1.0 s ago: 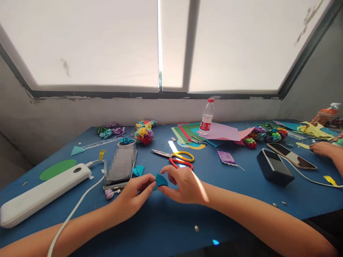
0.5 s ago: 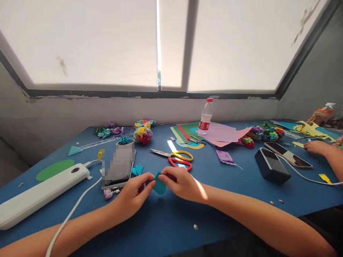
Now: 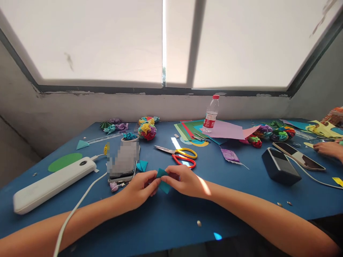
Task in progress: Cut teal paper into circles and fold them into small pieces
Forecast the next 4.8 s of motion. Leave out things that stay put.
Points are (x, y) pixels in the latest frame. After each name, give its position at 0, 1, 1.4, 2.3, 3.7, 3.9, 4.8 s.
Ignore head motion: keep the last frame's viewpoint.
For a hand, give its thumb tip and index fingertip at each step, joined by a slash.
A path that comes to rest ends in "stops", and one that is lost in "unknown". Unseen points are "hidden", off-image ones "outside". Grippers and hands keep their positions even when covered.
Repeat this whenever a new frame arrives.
left hand: (161, 180)/(156, 188) (162, 179)/(161, 186) (160, 176)/(155, 182) (160, 176)/(155, 186) (165, 181)/(159, 195) (166, 183)/(158, 194) (160, 169)/(159, 180)
right hand: (162, 179)/(167, 183) (162, 176)/(155, 176) (168, 176)/(156, 174) (170, 176)/(155, 176) (169, 179)/(157, 178) (169, 178)/(157, 177) (171, 176)/(157, 174)

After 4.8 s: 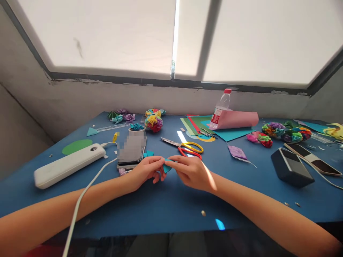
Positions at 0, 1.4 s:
left hand: (167, 160)/(166, 170) (169, 168)/(165, 175)
right hand: (178, 168)/(164, 164) (168, 164)/(170, 172)

